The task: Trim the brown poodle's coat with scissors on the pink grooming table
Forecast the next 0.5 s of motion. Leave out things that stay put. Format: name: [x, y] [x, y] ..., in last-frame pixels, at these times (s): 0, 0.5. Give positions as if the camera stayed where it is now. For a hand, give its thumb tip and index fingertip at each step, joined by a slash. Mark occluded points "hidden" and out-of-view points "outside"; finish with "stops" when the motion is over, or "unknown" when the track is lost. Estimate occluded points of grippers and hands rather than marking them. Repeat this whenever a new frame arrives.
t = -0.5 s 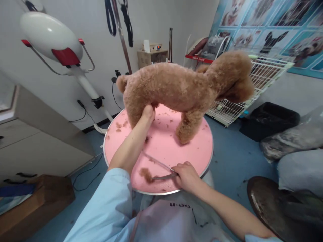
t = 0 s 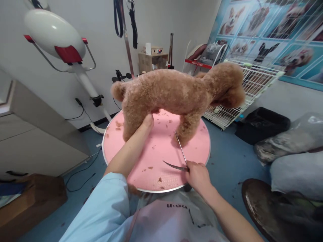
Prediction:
curved silver grooming scissors: [182, 169] [173, 183]
purple grooming comb: [182, 151] [172, 156]
right hand: [190, 167]/[188, 168] [186, 174]/[184, 174]

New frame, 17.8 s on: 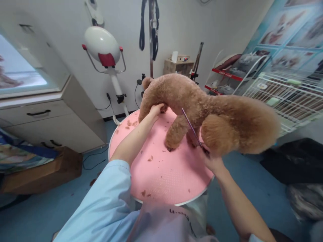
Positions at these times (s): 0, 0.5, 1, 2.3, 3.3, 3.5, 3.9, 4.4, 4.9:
curved silver grooming scissors: [187, 156] [174, 151] [168, 153] [193, 181] [168, 142] [169, 143] [170, 144] [167, 148] [165, 150]
purple grooming comb: [192, 129] [166, 149] [168, 144] [181, 173] stops
left hand: [167, 101]/[165, 105] [179, 116]/[174, 118] [179, 120]/[177, 121] [183, 121]/[181, 122] [178, 122]/[177, 123] [178, 122]/[176, 123] [177, 123]/[175, 124] [176, 123]/[174, 123] [175, 124]/[174, 124]
right hand: [195, 149]/[194, 148] [161, 147]/[164, 149] [156, 143]/[159, 145] [184, 179]/[183, 184] [157, 143]/[162, 142] [157, 144]/[163, 142] [157, 145]/[161, 144] [155, 149]/[160, 148] [152, 152]/[158, 149]

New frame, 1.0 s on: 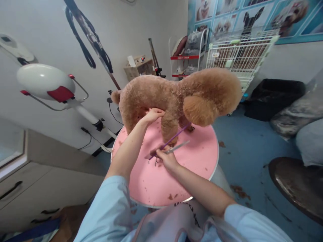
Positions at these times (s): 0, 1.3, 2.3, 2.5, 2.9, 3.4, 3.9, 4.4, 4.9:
curved silver grooming scissors: [172, 150] [204, 160] [167, 141] [168, 141] [169, 141] [168, 146] [168, 149] [166, 151] [166, 152]
purple grooming comb: [168, 143] [192, 160] stops
left hand: [165, 116]/[164, 118] [169, 115]/[168, 116] [165, 118]/[165, 120] [166, 118]/[165, 120] [165, 119]/[164, 121] [164, 120]/[163, 121] stops
right hand: [156, 148]/[161, 148] [197, 163]/[198, 168] [157, 147]/[162, 143] [158, 148]/[162, 143] [158, 149]/[162, 146] [158, 153]/[162, 149] [158, 157]/[161, 152] [156, 158]/[160, 155] [156, 159]/[160, 155]

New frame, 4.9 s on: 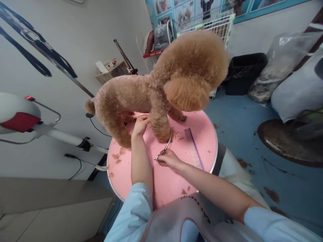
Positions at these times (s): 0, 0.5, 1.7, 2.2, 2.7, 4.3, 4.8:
curved silver grooming scissors: [166, 148] [161, 141] [162, 149] [163, 140] [158, 138] [171, 144] [173, 144]
right hand: [157, 159]/[160, 154] [153, 151]/[157, 147] [151, 157]/[155, 153] [154, 153]/[159, 147] [148, 151]/[152, 146] [169, 157]/[168, 149] [172, 156]/[171, 150]

